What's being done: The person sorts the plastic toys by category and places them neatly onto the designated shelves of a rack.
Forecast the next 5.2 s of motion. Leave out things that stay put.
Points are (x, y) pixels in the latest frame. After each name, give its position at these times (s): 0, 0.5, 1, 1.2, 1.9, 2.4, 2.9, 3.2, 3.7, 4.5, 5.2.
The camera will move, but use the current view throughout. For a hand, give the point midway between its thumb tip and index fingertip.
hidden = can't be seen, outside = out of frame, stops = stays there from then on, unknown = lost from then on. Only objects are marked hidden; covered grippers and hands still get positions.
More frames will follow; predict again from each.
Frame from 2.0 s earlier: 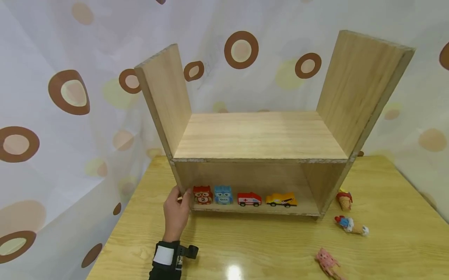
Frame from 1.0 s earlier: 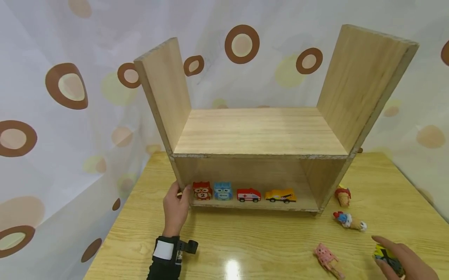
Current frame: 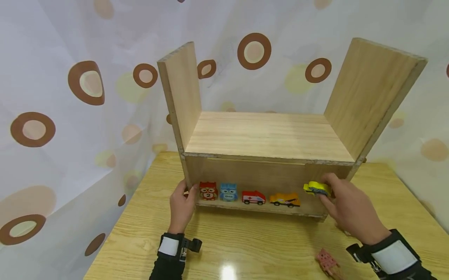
yellow-green wooden tree block: (316, 188) (310, 191) (308, 198) (308, 199) (307, 198) (311, 199) stops
pink pig ice cream cone toy: (328, 264) (328, 264) (328, 264) (328, 264) (328, 264) (328, 264) (328, 264) (328, 264) (321, 262) (307, 244) (248, 160)
right hand: (320, 188) (311, 186) (311, 193) (311, 194) (310, 194) (331, 199) (342, 239) (329, 251) (321, 257) (302, 238) (246, 160)

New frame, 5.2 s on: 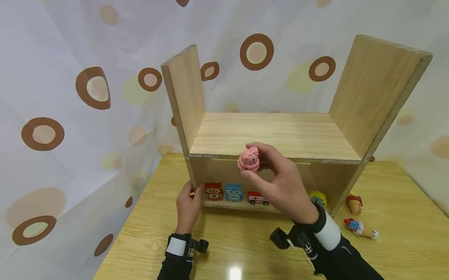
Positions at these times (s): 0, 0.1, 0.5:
pink pig ice cream cone toy: (249, 160) (240, 152) hidden
right hand: (249, 160) (240, 152) unknown

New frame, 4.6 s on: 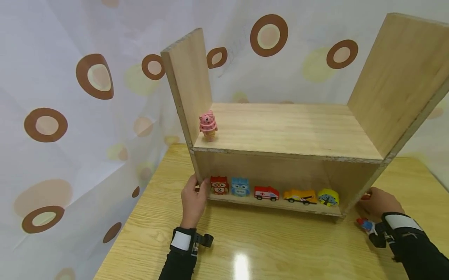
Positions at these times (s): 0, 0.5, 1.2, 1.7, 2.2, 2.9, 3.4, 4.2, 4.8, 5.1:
red and yellow ice cream cone toy: (366, 198) (366, 200) (432, 185) (436, 163) (322, 133) (237, 122) (232, 124) stops
right hand: (359, 197) (366, 197) (425, 173) (420, 152) (318, 131) (241, 118) (236, 119) (236, 121) (282, 123) (327, 150)

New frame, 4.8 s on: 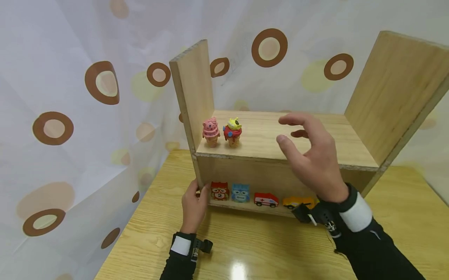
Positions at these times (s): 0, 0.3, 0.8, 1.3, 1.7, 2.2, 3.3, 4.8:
blue and white ice cream cone toy: (376, 239) (376, 239) (376, 239) (374, 239) (371, 237) (369, 234) (356, 240) (270, 128)
right hand: (283, 129) (326, 156) (389, 186) (357, 230) (364, 235) (367, 230) (347, 235) (269, 127)

